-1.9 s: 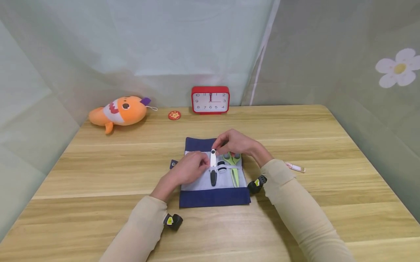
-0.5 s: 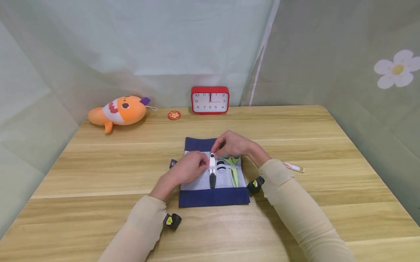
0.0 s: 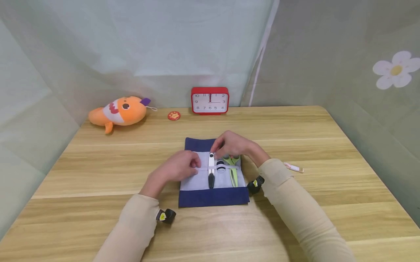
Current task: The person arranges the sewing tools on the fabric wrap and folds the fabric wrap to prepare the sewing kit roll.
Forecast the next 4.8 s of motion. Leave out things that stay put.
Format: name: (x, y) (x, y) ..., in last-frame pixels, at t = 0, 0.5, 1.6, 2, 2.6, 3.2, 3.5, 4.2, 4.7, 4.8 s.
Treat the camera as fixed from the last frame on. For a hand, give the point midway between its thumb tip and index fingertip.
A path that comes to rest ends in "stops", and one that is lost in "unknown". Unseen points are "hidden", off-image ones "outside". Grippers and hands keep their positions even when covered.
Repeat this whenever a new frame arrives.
pink and white needle case: (293, 167) hidden (292, 167) (293, 167) (295, 158) (244, 145) (220, 147) (208, 155) (206, 158) (205, 158)
right hand: (207, 155) (231, 139) (296, 167) (295, 170) (297, 162) (247, 143) (219, 140) (203, 148) (200, 152) (199, 152)

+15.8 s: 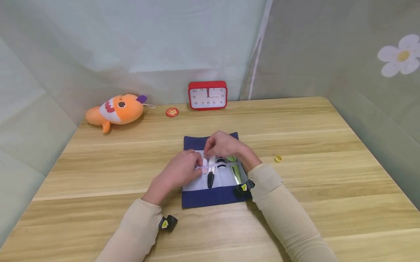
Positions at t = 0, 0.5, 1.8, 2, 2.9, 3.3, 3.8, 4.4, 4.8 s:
left hand: (194, 170) (193, 168) (193, 168) (192, 167) (185, 168) (182, 170) (180, 170) stops
right hand: (199, 156) (199, 157) (198, 159) (198, 160) (228, 132) (260, 141) (271, 156) stops

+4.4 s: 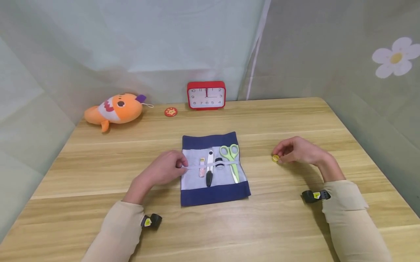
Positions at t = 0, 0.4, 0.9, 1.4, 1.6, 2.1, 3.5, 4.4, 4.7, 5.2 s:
gold thimble ring: (275, 157) (274, 157) (271, 156) (269, 156) (269, 155) (245, 145) (188, 160) (188, 163) stops
right hand: (269, 159) (269, 159) (267, 157) (263, 157) (262, 157) (239, 147) (182, 162) stops

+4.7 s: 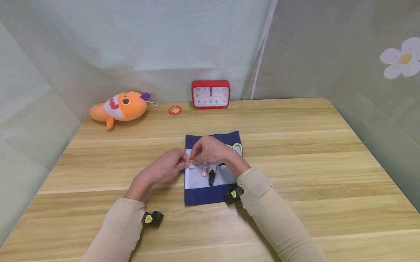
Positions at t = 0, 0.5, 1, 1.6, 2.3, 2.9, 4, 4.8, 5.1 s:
left hand: (180, 165) (180, 165) (180, 165) (180, 169) (180, 169) (180, 167) (181, 168) (183, 189) (183, 195)
right hand: (186, 162) (186, 163) (185, 168) (184, 168) (184, 169) (183, 169) (199, 140) (229, 133) (231, 136)

